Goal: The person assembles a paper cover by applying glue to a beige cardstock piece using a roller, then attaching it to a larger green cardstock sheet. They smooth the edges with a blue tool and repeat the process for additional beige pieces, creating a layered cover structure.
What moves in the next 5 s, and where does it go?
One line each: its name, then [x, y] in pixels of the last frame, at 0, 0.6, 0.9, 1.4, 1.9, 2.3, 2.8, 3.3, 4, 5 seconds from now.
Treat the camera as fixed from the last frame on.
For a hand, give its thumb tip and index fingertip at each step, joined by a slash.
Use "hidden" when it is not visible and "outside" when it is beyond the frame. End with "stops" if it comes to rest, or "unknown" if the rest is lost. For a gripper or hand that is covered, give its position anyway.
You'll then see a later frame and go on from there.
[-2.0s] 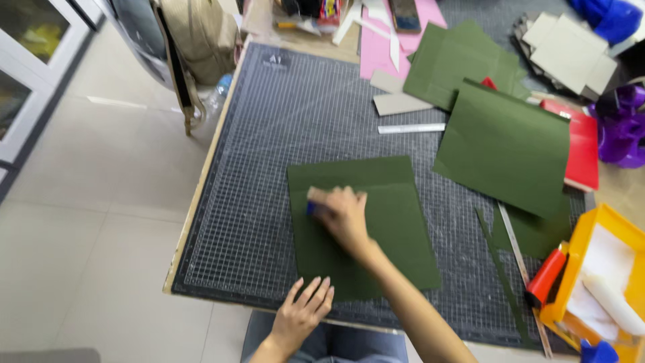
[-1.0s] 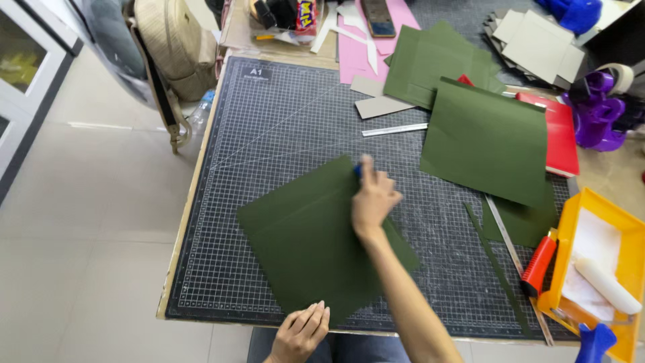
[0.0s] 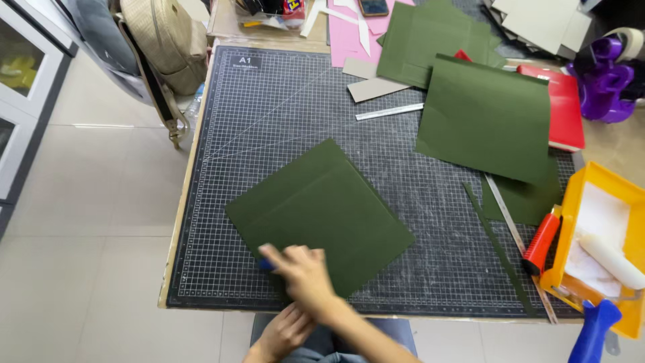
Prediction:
green cover sheet with beige backing: [321, 224] [316, 230] [353, 215] [364, 208] [368, 210] [368, 210] [368, 210] [368, 210] [368, 210] [357, 219]
blue squeegee: [268, 264] [379, 219] [389, 214] [290, 208] [296, 159] [290, 198] [295, 233] [310, 160] [372, 240] [318, 185]
left hand: [312, 322]/[321, 309] [281, 275]/[248, 240] [296, 230]/[285, 191] [294, 201]/[292, 204] [293, 170]/[285, 143] [286, 210]/[281, 182] [293, 243]/[292, 215] [300, 169]/[313, 148] [347, 239]/[339, 217] [304, 224]/[294, 222]
right hand: [298, 256]/[283, 242] [379, 241]/[381, 216] [394, 225]/[403, 206] [324, 221]/[323, 201] [327, 219]/[329, 198] [328, 216]/[330, 195] [352, 206]/[352, 189] [403, 214]/[414, 193] [376, 228]/[364, 217] [318, 186]/[317, 169]

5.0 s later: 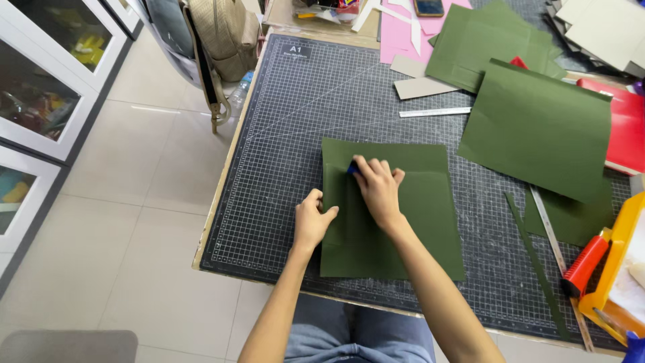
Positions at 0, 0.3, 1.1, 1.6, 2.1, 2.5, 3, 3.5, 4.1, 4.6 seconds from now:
blue squeegee: [355, 169] [352, 214] [388, 236] [367, 242] [383, 251] [380, 244] [370, 251] [358, 201] [370, 209] [356, 226]
left hand: [336, 207]/[327, 203] [334, 206]/[320, 189] [337, 220]/[324, 214] [346, 224]/[335, 221] [347, 224]/[337, 221] [349, 224]/[338, 221] [348, 224]/[339, 221] [349, 225]/[339, 219] [347, 234]/[325, 196] [360, 273]/[329, 212]
right hand: [355, 171]/[356, 154] [355, 221]/[355, 201] [383, 234]/[396, 232] [365, 229]/[379, 244] [378, 249]/[394, 228] [376, 253]/[391, 229] [369, 257]/[384, 233] [358, 210]/[371, 187] [384, 224]/[373, 196] [365, 223]/[356, 199]

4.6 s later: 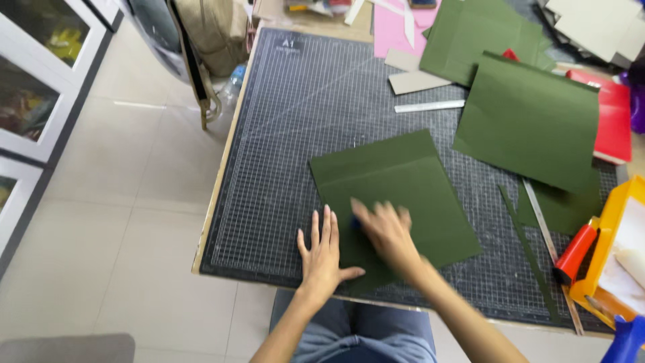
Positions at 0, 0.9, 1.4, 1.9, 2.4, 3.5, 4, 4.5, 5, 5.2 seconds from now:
green cover sheet with beige backing: [394, 209] [405, 224] [419, 247] [417, 253] [393, 237] [391, 206] [391, 202] [390, 209] [387, 204] [387, 204]
blue squeegee: [358, 223] [327, 201] [363, 247] [433, 274] [458, 311] [380, 251] [352, 202] [356, 198] [352, 212] [332, 178]
left hand: [363, 270]/[330, 210] [369, 269]/[320, 218] [369, 279]/[347, 221] [438, 237]/[450, 212] [419, 196]/[424, 176] [349, 226]/[334, 212] [348, 224]/[331, 207] [345, 230]/[310, 200] [353, 244]/[322, 203] [354, 246]/[321, 204]
right hand: [367, 220]/[357, 196] [342, 202]/[328, 181] [386, 243]/[382, 221] [431, 283]/[437, 260] [454, 328]/[469, 307] [380, 257]/[388, 232] [351, 210]/[361, 185] [359, 205]/[353, 178] [358, 212]/[345, 194] [344, 193]/[333, 173]

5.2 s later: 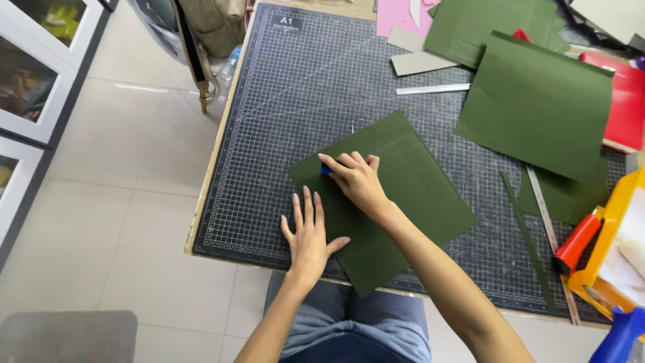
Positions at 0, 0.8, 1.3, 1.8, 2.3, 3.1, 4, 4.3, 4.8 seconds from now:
green cover sheet with beige backing: [383, 199] [394, 208] [389, 214] stops
blue squeegee: [328, 169] [349, 255] [409, 153] [419, 136] [431, 180] [441, 198] [429, 155] [306, 210] [467, 147]
left hand: [349, 239]/[316, 196] [371, 269]/[307, 233] [366, 273]/[309, 239] [362, 275]/[307, 241] [366, 278]/[315, 238] [366, 288]/[318, 238] [368, 290]/[321, 239] [372, 294]/[316, 244] [356, 317]/[365, 254]
right hand: [340, 185]/[329, 165] [353, 243]/[332, 227] [412, 172]/[410, 147] [418, 154]/[421, 130] [428, 204]/[433, 187] [428, 236]/[425, 225] [418, 177]/[423, 159] [340, 208]/[337, 182] [480, 145]/[504, 125]

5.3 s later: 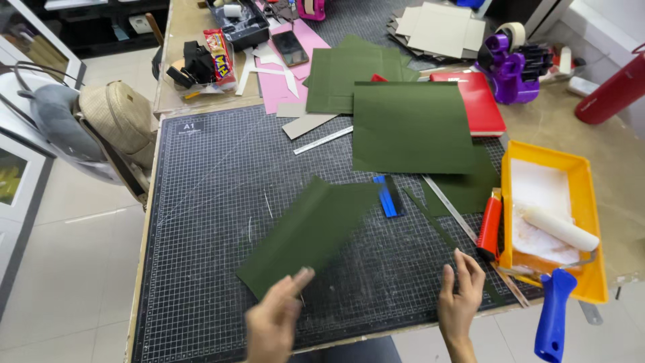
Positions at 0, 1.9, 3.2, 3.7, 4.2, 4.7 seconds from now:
green cover sheet with beige backing: [307, 237] [283, 237] stops
beige cardstock strip: [307, 124] [242, 142] [270, 251] stops
beige cardstock strip: [291, 110] [249, 128] [290, 237] stops
left hand: [294, 301]/[301, 280] [242, 151]/[234, 142] [298, 282]/[278, 254] [301, 280]/[284, 256] [302, 280]/[290, 253] [342, 270]/[325, 251]
right hand: [445, 265]/[456, 250] [420, 248]/[422, 235] [295, 254]/[306, 229] [296, 251]/[305, 229] [296, 255]/[302, 233] [505, 297]/[552, 259]

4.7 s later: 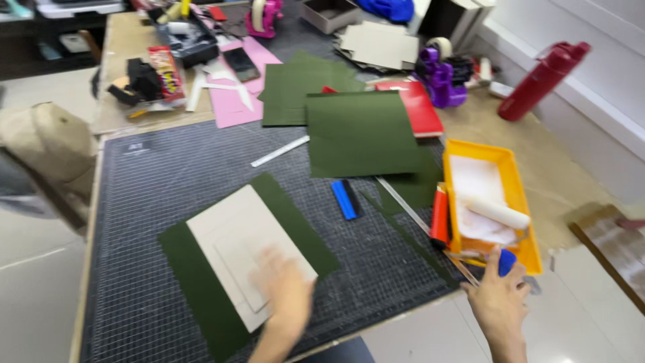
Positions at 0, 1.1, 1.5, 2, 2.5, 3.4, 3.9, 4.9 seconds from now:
glue roller with blue handle: [501, 245] [523, 255] [489, 207] [290, 228] [276, 229] [248, 279] [224, 254] [296, 306]
left hand: [312, 280]/[294, 262] [388, 290]/[394, 268] [290, 300]/[278, 280] [277, 290]/[270, 278] [282, 295]/[271, 280] [310, 305]/[277, 278] [312, 307]/[279, 280] [225, 251]/[237, 233]
right hand: [465, 289]/[501, 249] [535, 290]/[527, 248] [476, 260]/[473, 251] [297, 269]/[294, 245] [292, 269]/[293, 245] [279, 305]/[261, 266] [270, 294]/[260, 262] [335, 362]/[315, 315]

